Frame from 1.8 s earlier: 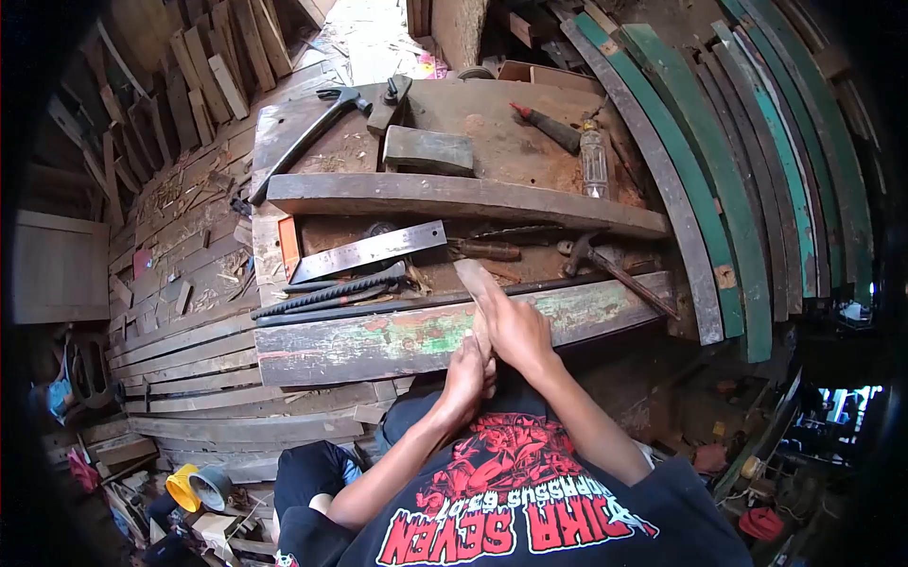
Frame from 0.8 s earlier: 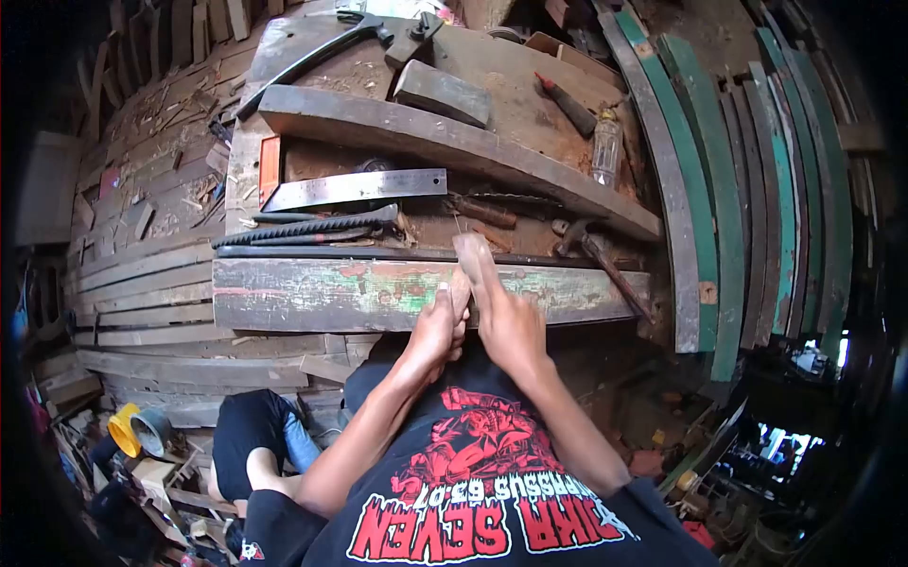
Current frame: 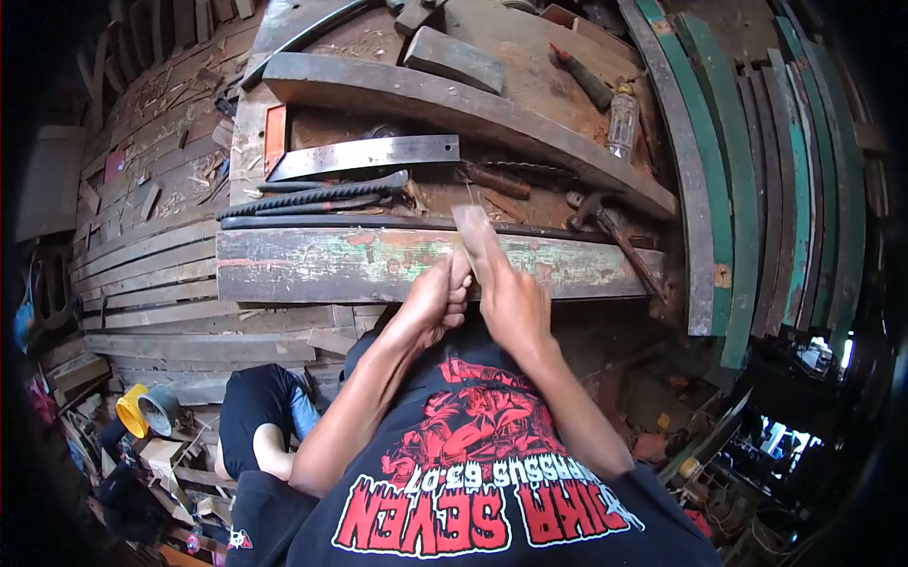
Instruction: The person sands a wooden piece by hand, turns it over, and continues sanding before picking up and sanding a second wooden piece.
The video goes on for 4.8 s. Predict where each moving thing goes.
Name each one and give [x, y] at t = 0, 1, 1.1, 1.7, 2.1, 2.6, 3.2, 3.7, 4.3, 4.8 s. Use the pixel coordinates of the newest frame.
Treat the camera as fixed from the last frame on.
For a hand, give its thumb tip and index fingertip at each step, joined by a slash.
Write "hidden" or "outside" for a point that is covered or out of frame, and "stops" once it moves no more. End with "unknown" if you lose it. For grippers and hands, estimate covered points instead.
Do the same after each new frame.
tapered wooden peg: [460, 266] [448, 238] [432, 228] [354, 268] [377, 313] [417, 286] [461, 280] [426, 293] [396, 321] [397, 306]
folded brown sandpaper: [474, 231] [458, 185] [478, 164] [539, 232] [566, 215] stops
left hand: [449, 244]/[465, 277] [428, 232]/[447, 270] [411, 229]/[437, 268] [361, 308]/[352, 282] [364, 326]/[351, 303] [398, 342]/[384, 318] [353, 313]/[366, 332] [361, 313]/[369, 305] [349, 330]/[348, 305] [356, 341]/[352, 321]
right hand: [484, 261]/[490, 222] [473, 196]/[485, 163] [498, 181]/[502, 147] [546, 251]/[557, 233] [488, 254]/[500, 215] [406, 295]/[396, 290] [469, 267]/[445, 277] [402, 322]/[402, 306] [409, 340]/[406, 315] [427, 280]/[423, 264]

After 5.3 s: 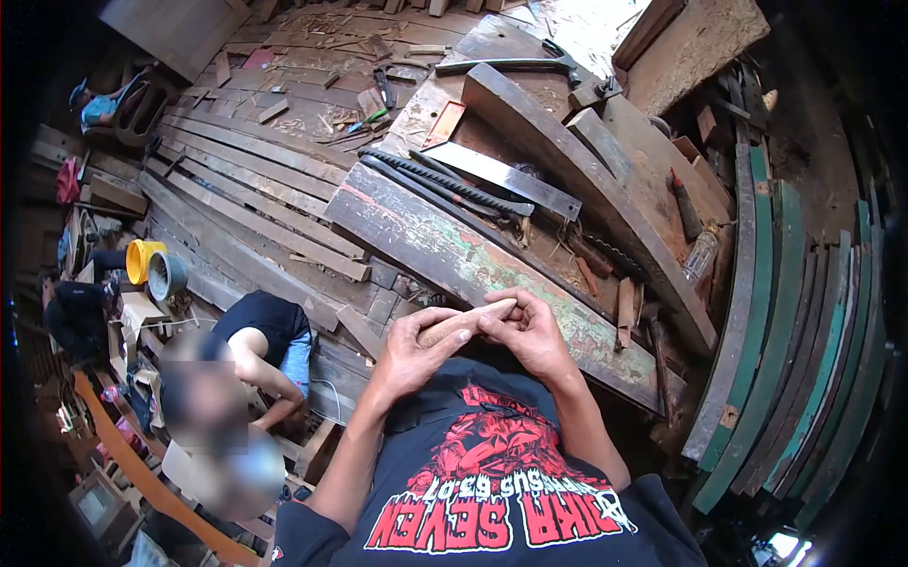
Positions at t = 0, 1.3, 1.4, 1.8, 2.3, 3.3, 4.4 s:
tapered wooden peg: [467, 322] [564, 331] [567, 336] [565, 336] [564, 339] [565, 339] [558, 356]
left hand: [468, 333]/[465, 320] [531, 358]/[520, 336] [539, 362]/[525, 334] [548, 363]/[525, 326] [548, 370]/[523, 323] [543, 373]/[524, 325] [511, 354]/[513, 344]
right hand: [485, 320]/[485, 299] [598, 345]/[597, 332] [595, 347]/[596, 332] [592, 350]/[595, 332] [585, 355]/[592, 333] [584, 354]/[589, 335] [606, 346]/[592, 341]

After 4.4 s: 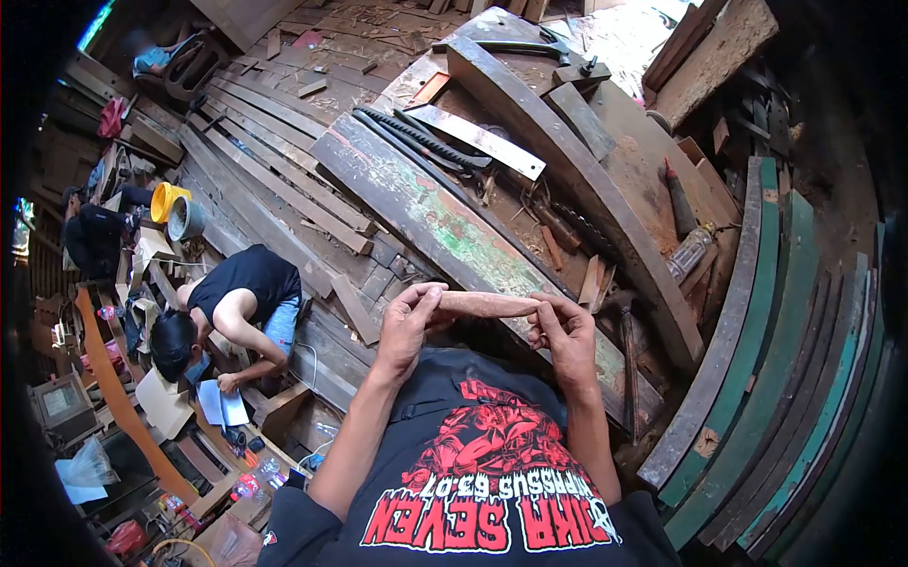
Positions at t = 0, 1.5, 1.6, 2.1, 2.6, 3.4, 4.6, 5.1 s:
tapered wooden peg: [487, 305] [452, 316] [449, 315] [486, 306] [543, 286] [456, 320] [538, 304] [625, 308]
left hand: [434, 290]/[444, 286] [430, 279]/[455, 284] [422, 277]/[450, 278] [454, 319]/[459, 305] [473, 320]/[473, 332] [425, 222]/[436, 243] [511, 323]/[522, 333] [492, 299]/[500, 304]
right hand: [542, 303]/[531, 298] [463, 339]/[465, 309] [462, 340]/[461, 326] [508, 294]/[512, 282] [550, 279]/[522, 275] [459, 329]/[468, 340] [533, 299]/[535, 282] [601, 306]/[613, 305]

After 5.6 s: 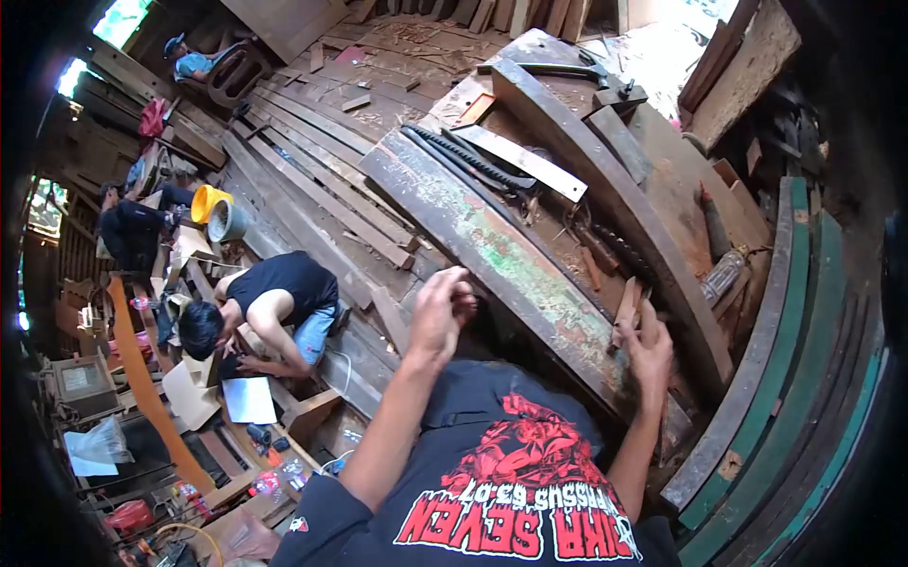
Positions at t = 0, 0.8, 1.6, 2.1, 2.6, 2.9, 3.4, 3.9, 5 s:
tapered wooden peg: [648, 320] [603, 311] [527, 335] [520, 318] [519, 321] [519, 312] [527, 300] [526, 302] [553, 318]
folded brown sandpaper: [627, 310] [578, 285] [505, 304] [498, 309] [500, 310] [506, 313] [509, 308] [506, 308] [518, 313]
left hand: [455, 270]/[464, 273] [508, 300]/[524, 309] [498, 305]/[522, 314] [483, 312]/[501, 317] [502, 323]/[502, 312] [493, 316]/[505, 317] [497, 314]/[503, 319] [493, 311]/[505, 319] [517, 320]/[511, 313]
right hand: [624, 326]/[644, 303] [568, 327]/[589, 297] [504, 349]/[522, 312] [517, 324]/[525, 299] [521, 334]/[528, 302] [523, 326]/[525, 291] [528, 312]/[532, 274] [525, 304]/[531, 275] [550, 326]/[563, 307]

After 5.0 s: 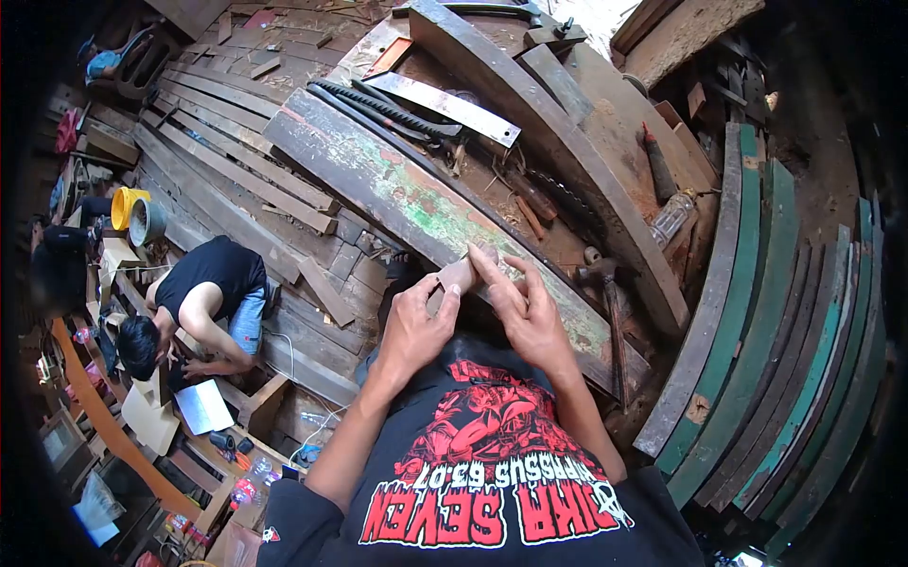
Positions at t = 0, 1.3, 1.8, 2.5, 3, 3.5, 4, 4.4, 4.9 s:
tapered wooden peg: [495, 279] [483, 259] [492, 254] [497, 254] [491, 271] [504, 270] [548, 242] [492, 269] [485, 261]
folded brown sandpaper: [455, 278] [459, 276] [467, 274] [477, 269] [470, 271] [478, 265] [476, 265] [462, 272] [465, 272]
left hand: [455, 287]/[447, 279] [463, 289]/[446, 286] [470, 287]/[451, 289] [477, 283]/[457, 288] [474, 280]/[454, 287] [477, 278]/[454, 284] [469, 281]/[446, 285] stops
right hand: [494, 290]/[505, 266] [484, 278]/[491, 238] [492, 275]/[500, 236] [497, 268]/[506, 235] [496, 285]/[500, 245] [508, 277]/[510, 243] [545, 261]/[556, 234] [497, 288]/[506, 262] [492, 285]/[502, 244]

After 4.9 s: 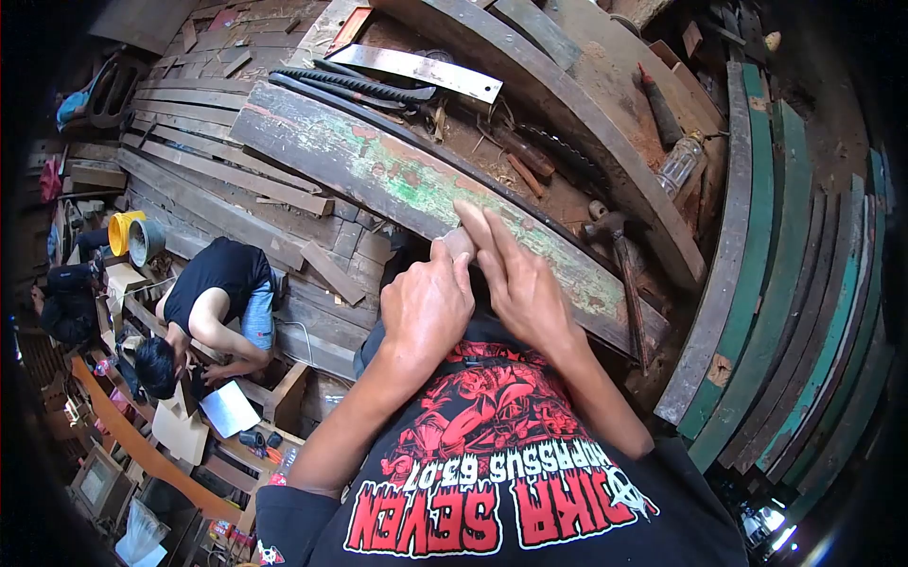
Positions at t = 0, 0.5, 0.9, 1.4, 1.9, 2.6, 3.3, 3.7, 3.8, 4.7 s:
tapered wooden peg: [478, 232] [483, 237] [482, 215] [501, 248] [489, 221] [502, 246] [539, 223] [565, 236] [577, 231] [569, 246]
folded brown sandpaper: [457, 247] [460, 243] [465, 238] [472, 237] [473, 233] [478, 233] [475, 233] [482, 229] [485, 201] [455, 171]
left hand: [462, 259]/[437, 262] [466, 254]/[444, 263] [473, 250]/[452, 260] [483, 247]/[462, 257] [486, 250]/[464, 257] [486, 246]/[466, 256] [472, 247]/[449, 259] [463, 246]/[446, 247] [467, 236]/[446, 232] [445, 200]/[425, 207]
right hand: [488, 258]/[494, 211] [496, 269]/[501, 217] [489, 242]/[498, 200] [505, 265]/[512, 226] [494, 243]/[505, 208] [511, 268]/[517, 215] [542, 245]/[554, 214] [575, 250]/[577, 236] [585, 250]/[587, 237] [581, 259]/[583, 245]

